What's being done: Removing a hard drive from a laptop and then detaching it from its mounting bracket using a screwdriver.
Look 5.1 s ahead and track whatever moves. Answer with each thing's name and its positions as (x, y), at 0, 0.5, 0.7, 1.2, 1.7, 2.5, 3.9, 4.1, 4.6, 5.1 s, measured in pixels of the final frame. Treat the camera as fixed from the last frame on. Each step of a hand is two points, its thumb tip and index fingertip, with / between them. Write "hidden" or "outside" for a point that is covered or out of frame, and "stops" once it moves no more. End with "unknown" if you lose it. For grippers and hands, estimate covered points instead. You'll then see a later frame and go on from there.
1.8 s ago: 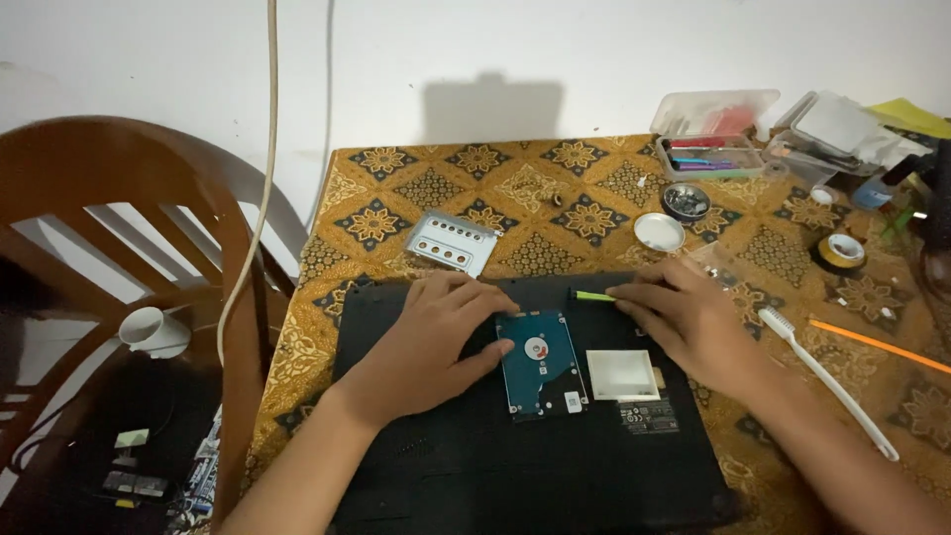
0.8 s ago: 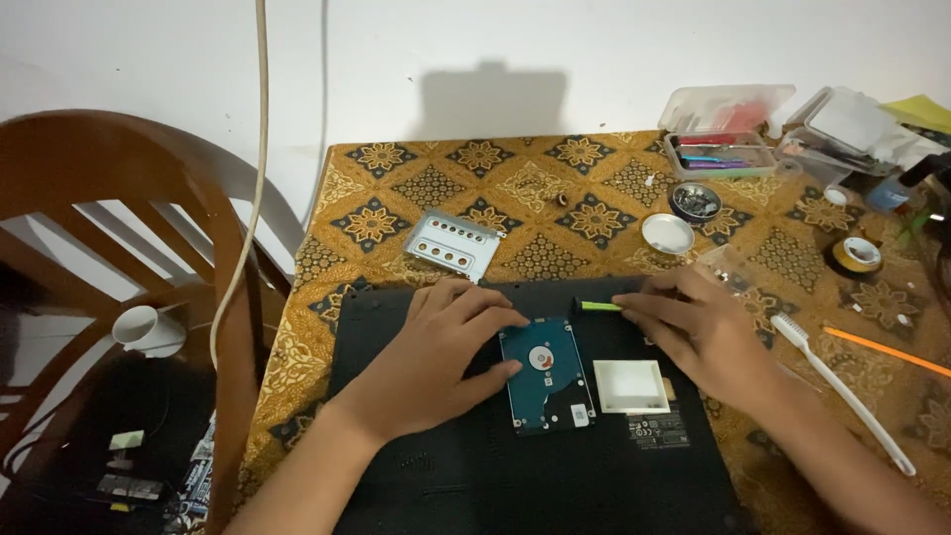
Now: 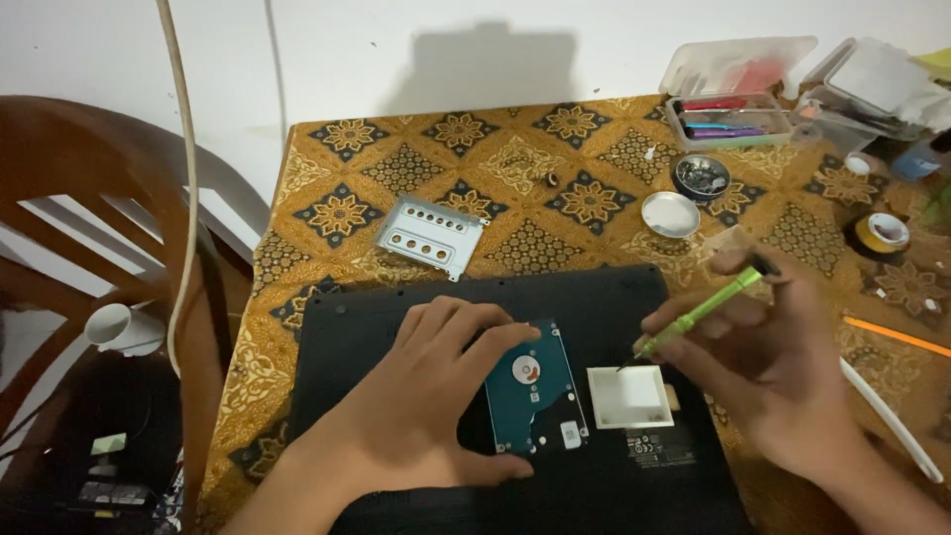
hard drive with blue circuit board: (533, 388) (527, 388) (521, 378) (522, 379) (524, 385) (530, 364) (525, 367) (525, 366) (524, 361) (524, 369)
green screwdriver: (698, 312) (692, 335) (672, 358) (665, 369) (697, 354) (725, 403) (750, 374) (743, 417) (750, 386) (713, 402)
small white plastic tray: (630, 397) (630, 397) (630, 397) (630, 397) (630, 397) (627, 410) (627, 419) (628, 419) (630, 435) (630, 435)
left hand: (531, 475)/(537, 334) (526, 466)/(531, 329) (523, 462)/(523, 318) (524, 455)/(529, 321) (526, 450)/(532, 327) (538, 440)/(537, 327) (572, 479)/(605, 406) (574, 476)/(605, 406) (576, 445)/(585, 380) (592, 426)/(578, 408)
right hand: (671, 350)/(713, 269) (673, 375)/(719, 271) (671, 398)/(689, 281) (665, 413)/(674, 301) (685, 399)/(706, 273) (660, 441)/(622, 378) (710, 379)/(678, 386) (697, 424)/(705, 418) (722, 388)/(695, 332) (694, 387)/(670, 385)

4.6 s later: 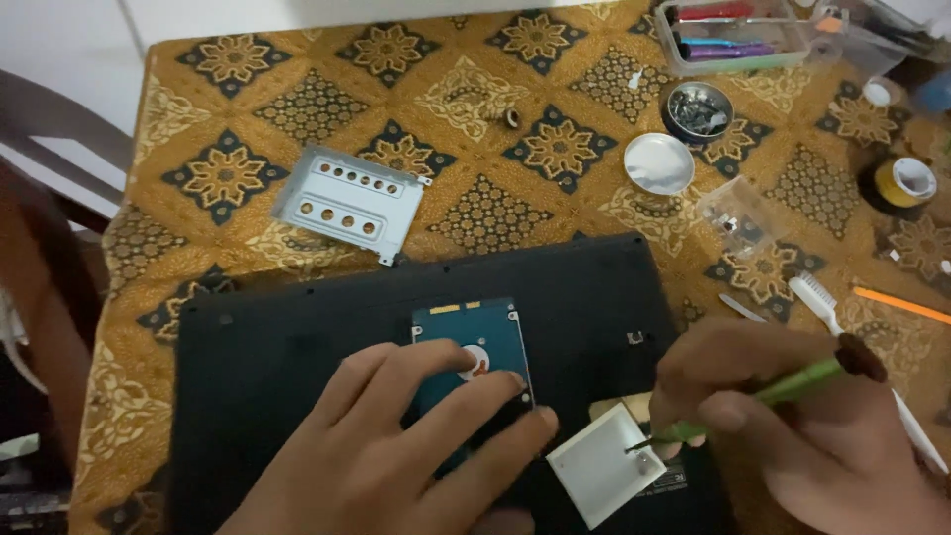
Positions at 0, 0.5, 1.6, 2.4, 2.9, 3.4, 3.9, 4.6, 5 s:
green screwdriver: (758, 398) (731, 460) (669, 425) (647, 391) (628, 356) (461, 271) (421, 283) (421, 284) (404, 292)
left hand: (543, 510)/(553, 420) (565, 524)/(544, 484) (430, 470)/(460, 441) (413, 419)/(435, 420) (408, 407)/(434, 403) (396, 360)/(413, 326) (361, 333)/(416, 331) (394, 375)/(394, 290) (432, 420)/(409, 312)
right hand: (724, 401)/(689, 324) (706, 442)/(668, 423) (613, 422)/(610, 376) (584, 407)/(576, 362) (573, 372)/(598, 293) (444, 340)/(442, 213) (435, 344)/(363, 227) (442, 347)/(365, 242) (396, 349)/(345, 270)

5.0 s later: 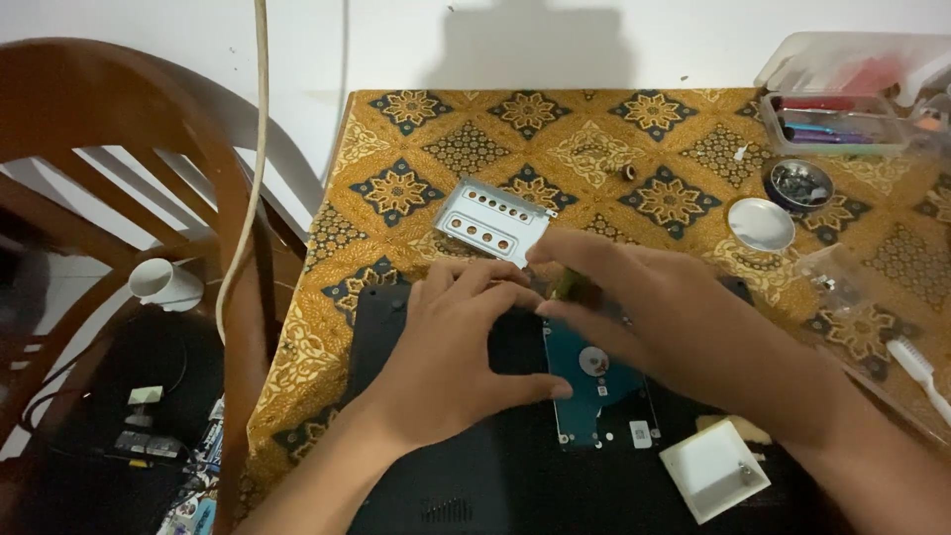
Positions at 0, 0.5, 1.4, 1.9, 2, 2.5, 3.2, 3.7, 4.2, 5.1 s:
hard drive with blue circuit board: (597, 380) (599, 379) (602, 379) (604, 378) (604, 377) (606, 376) (603, 375) (598, 377) (608, 412) (597, 386)
green screwdriver: (568, 284) (572, 287) (571, 278) (570, 280) (570, 279) (565, 281) (560, 282) (627, 251) (884, 337) (882, 450)
left hand: (575, 387)/(548, 309) (575, 385)/(552, 303) (576, 385)/(540, 299) (579, 384)/(537, 294) (579, 384)/(543, 304) (580, 383)/(544, 298) (577, 382)/(551, 299) (576, 391)/(546, 314) (559, 328)/(522, 347) (574, 413)/(583, 321)
right hand: (552, 328)/(528, 262) (562, 326)/(535, 266) (547, 322)/(542, 246) (556, 329)/(531, 251) (569, 328)/(529, 256) (567, 335)/(531, 256) (559, 334)/(524, 252) (596, 316)/(588, 246) (832, 348)/(849, 322) unknown

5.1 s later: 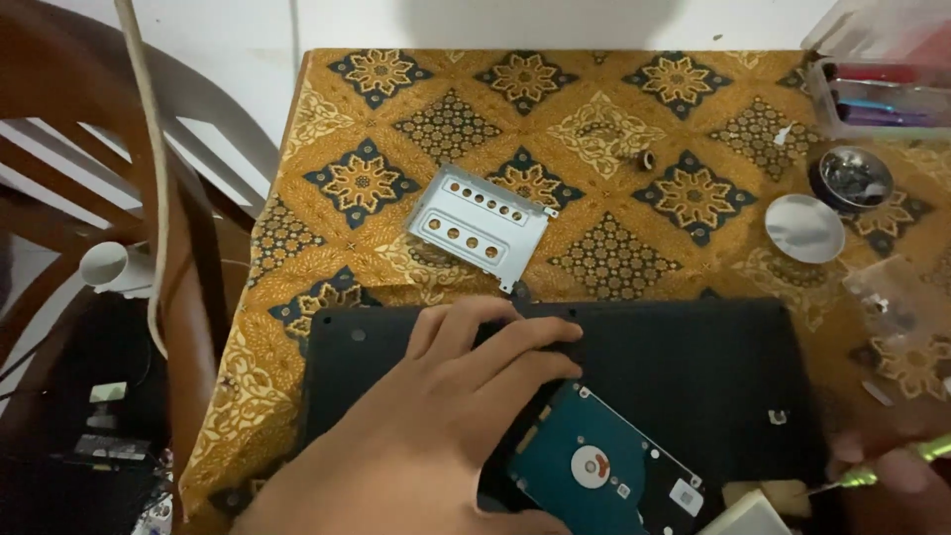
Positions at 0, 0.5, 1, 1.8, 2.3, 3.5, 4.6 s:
hard drive with blue circuit board: (608, 474) (608, 467) (601, 463) (610, 451) stops
green screwdriver: (907, 472) (892, 487) (947, 488) (908, 499) (908, 520) (748, 387) (707, 436)
left hand: (577, 527)/(589, 375) (577, 530)/(568, 371) (567, 508)/(566, 365) (570, 511)/(591, 355) outside/(645, 467) (608, 444)/(596, 427) (608, 442)/(586, 444)

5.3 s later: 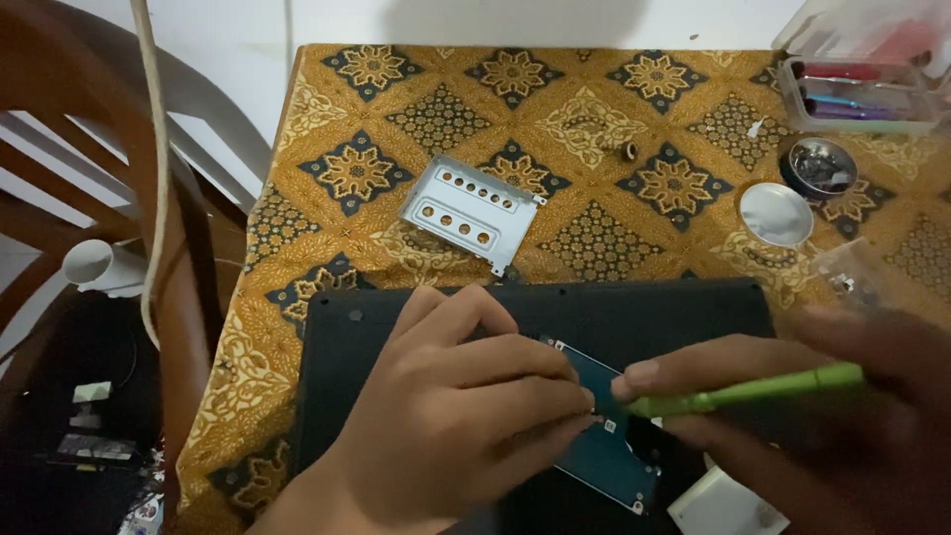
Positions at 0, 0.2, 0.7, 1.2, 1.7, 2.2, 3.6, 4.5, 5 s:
green screwdriver: (736, 394) (751, 392) (706, 417) (645, 449) (701, 441) (743, 443) (794, 498) hidden hidden
left hand: (602, 413)/(595, 412) (598, 415)/(598, 409) (597, 421)/(596, 412) (601, 438)/(598, 421) (604, 446)/(613, 421) (606, 435)/(616, 426) (625, 478)/(635, 447) (599, 452)/(628, 437) (598, 468)/(611, 429)
right hand: (826, 444)/(792, 312) (814, 415)/(805, 293) (674, 459)/(676, 365) outside/(622, 438) (721, 520)/(726, 379) (746, 441)/(647, 393) (862, 452)/(694, 417) outside/(630, 397) outside/(611, 387)

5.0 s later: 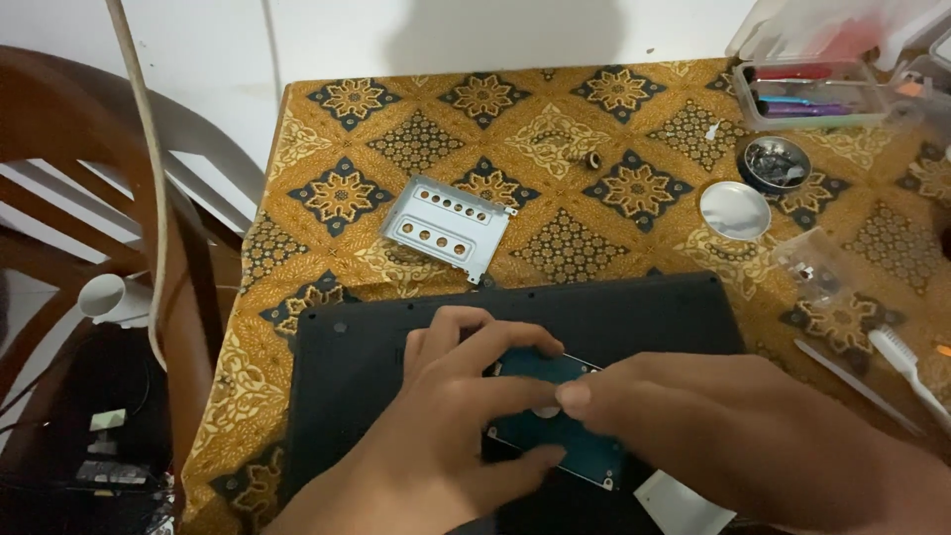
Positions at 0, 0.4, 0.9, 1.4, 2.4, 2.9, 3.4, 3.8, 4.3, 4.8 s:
green screwdriver: hidden (592, 402) (583, 403) (574, 405) (576, 424) (588, 401) (577, 402) (573, 403) (578, 385) (943, 400)
left hand: (562, 450)/(573, 414) (566, 477)/(566, 358) (571, 477)/(570, 355) (569, 491)/(567, 357) (561, 497)/(547, 361) (558, 499)/(539, 345) (559, 501)/(541, 345) (558, 497)/(540, 348) (557, 493)/(538, 344) (561, 492)/(546, 344)
right hand: outside/(557, 370) (631, 475)/(558, 357) (612, 522)/(541, 383) (591, 431)/(544, 370) (598, 449)/(548, 395) (601, 433)/(554, 356) (593, 435)/(542, 358) (586, 442)/(531, 360) (583, 427)/(550, 315) (856, 444)/outside

